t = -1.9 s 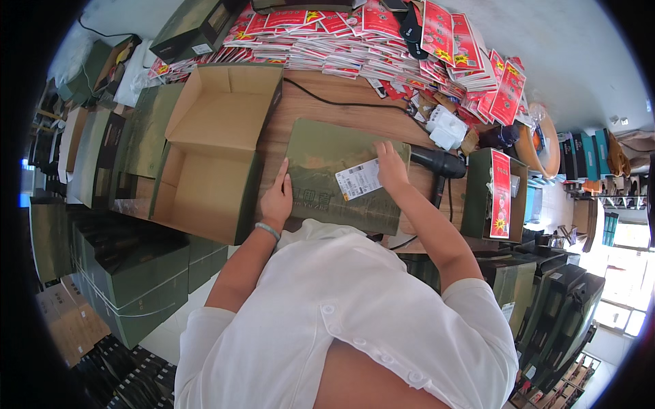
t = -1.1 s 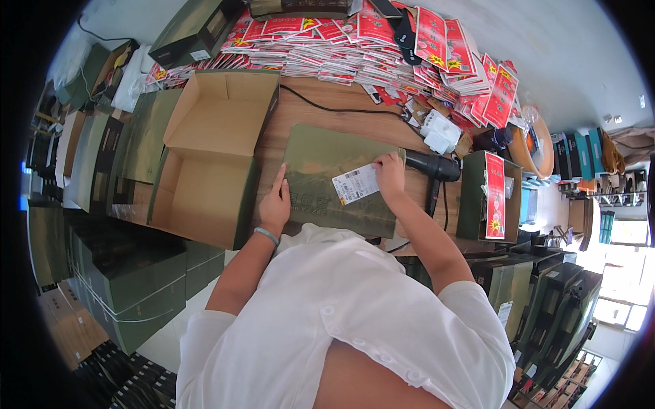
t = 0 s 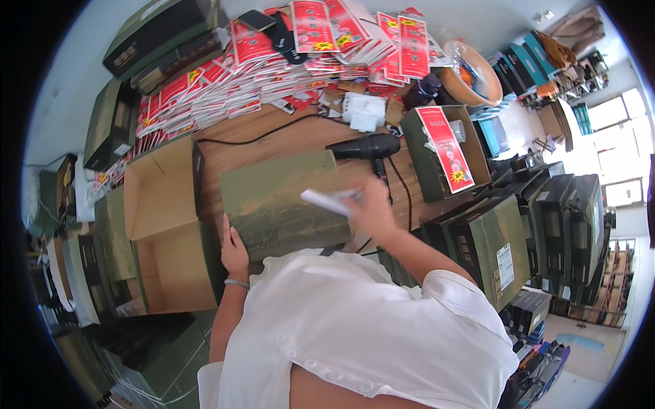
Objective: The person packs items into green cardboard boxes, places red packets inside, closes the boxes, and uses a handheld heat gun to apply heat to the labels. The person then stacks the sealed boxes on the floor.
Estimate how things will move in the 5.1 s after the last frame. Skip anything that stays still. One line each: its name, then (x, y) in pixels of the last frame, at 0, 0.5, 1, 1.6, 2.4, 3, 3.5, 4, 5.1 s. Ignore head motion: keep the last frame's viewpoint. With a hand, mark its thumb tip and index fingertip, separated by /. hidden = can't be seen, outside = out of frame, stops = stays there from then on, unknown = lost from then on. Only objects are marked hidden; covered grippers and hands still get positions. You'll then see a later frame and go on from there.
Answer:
white shipping label: (330, 201) (451, 146) (450, 154) (458, 139) hidden hidden hidden hidden (425, 156)
red insole packet: (445, 148) (434, 146) (440, 151) (445, 149) (445, 153) (439, 161) (452, 156) (466, 137) (401, 150)
left hand: (233, 229)/(226, 214) (231, 229)/(223, 215) (230, 232)/(222, 218) (230, 229)/(222, 214) (336, 193)/(338, 180) (437, 168)/(431, 164) (429, 174)/(425, 170) (448, 162)/(437, 139) (415, 166)/(413, 155)
right hand: (351, 199)/(358, 187) (450, 150)/(469, 152) (447, 147)/(453, 149) (452, 151)/(456, 150) (456, 154)/(455, 156) (454, 162)/(452, 155) (470, 158)/(469, 156) (468, 141)/(468, 136) (429, 154)/(423, 149)

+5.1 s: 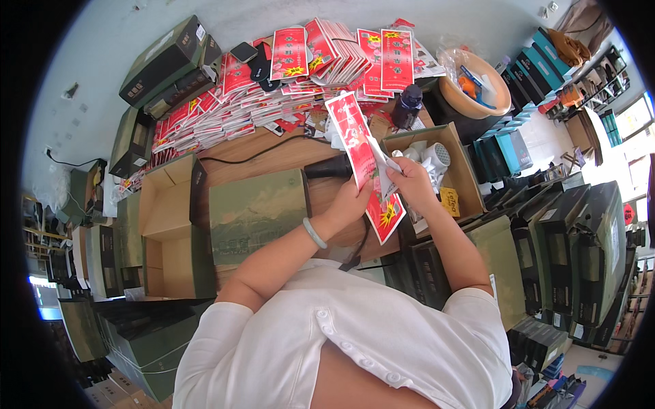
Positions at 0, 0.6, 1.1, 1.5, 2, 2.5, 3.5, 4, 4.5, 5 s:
white shipping label: (386, 172) (395, 168) (438, 141) (420, 165) hidden hidden hidden hidden hidden hidden
red insole packet: (364, 167) (364, 167) (304, 172) (291, 195) (274, 201) (272, 191) (232, 208) (232, 222) (299, 58) (286, 53)
left hand: (372, 182)/(375, 171) (350, 182)/(353, 174) (291, 185)/(296, 180) (281, 207)/(287, 201) (266, 212)/(270, 206) (265, 203)/(269, 194) (192, 217)/(172, 195) (193, 227)/(190, 214) (203, 241)/(206, 231) (224, 249)/(216, 243)
right hand: (389, 170)/(385, 164) (404, 170)/(397, 168) (445, 151)/(445, 145) (415, 172)/(426, 167) (427, 171)/(428, 168) (437, 166)/(447, 166) (294, 216)/(290, 212) (298, 226)/(292, 222) (321, 62)/(331, 64) (311, 189)/(328, 175)

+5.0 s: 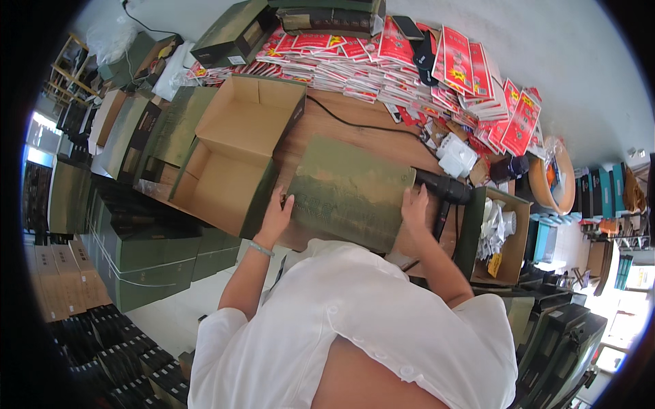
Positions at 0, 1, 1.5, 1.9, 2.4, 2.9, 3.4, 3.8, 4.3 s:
green shoebox with landscape print: (350, 193) (336, 182) (321, 191) (315, 192) (349, 226) (265, 309) (208, 389) (185, 392) (177, 405)
left hand: (292, 198)/(282, 187) (280, 203)/(294, 206) (270, 227)/(283, 230) (279, 235)/(323, 230) (314, 248)/(334, 241) (257, 330)/(274, 331) (216, 397)/(238, 391) (194, 399)/(210, 396) outside
right hand: (406, 190)/(422, 184) (372, 207)/(399, 189) (314, 234)/(359, 190) (302, 232)/(348, 190) (382, 266)/(400, 241) (296, 304)/(296, 296) (197, 382)/(207, 372) (168, 384)/(180, 380) (165, 400)/(175, 398)

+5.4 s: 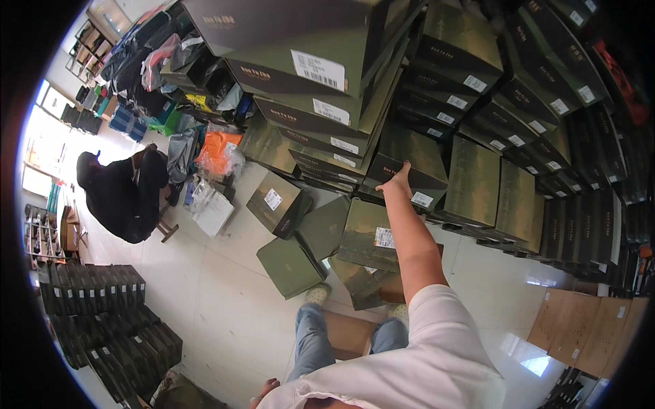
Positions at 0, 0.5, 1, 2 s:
green shoebox with white label on lid: (372, 235) (372, 235) (374, 232) (337, 260)
left hand: (275, 376)/(274, 375) (282, 367)/(281, 364) (295, 343)/(296, 339) (243, 304)/(247, 300)
right hand: (409, 161)/(406, 195) (389, 185)/(390, 187) (349, 253)/(348, 234) (316, 236)/(336, 204)

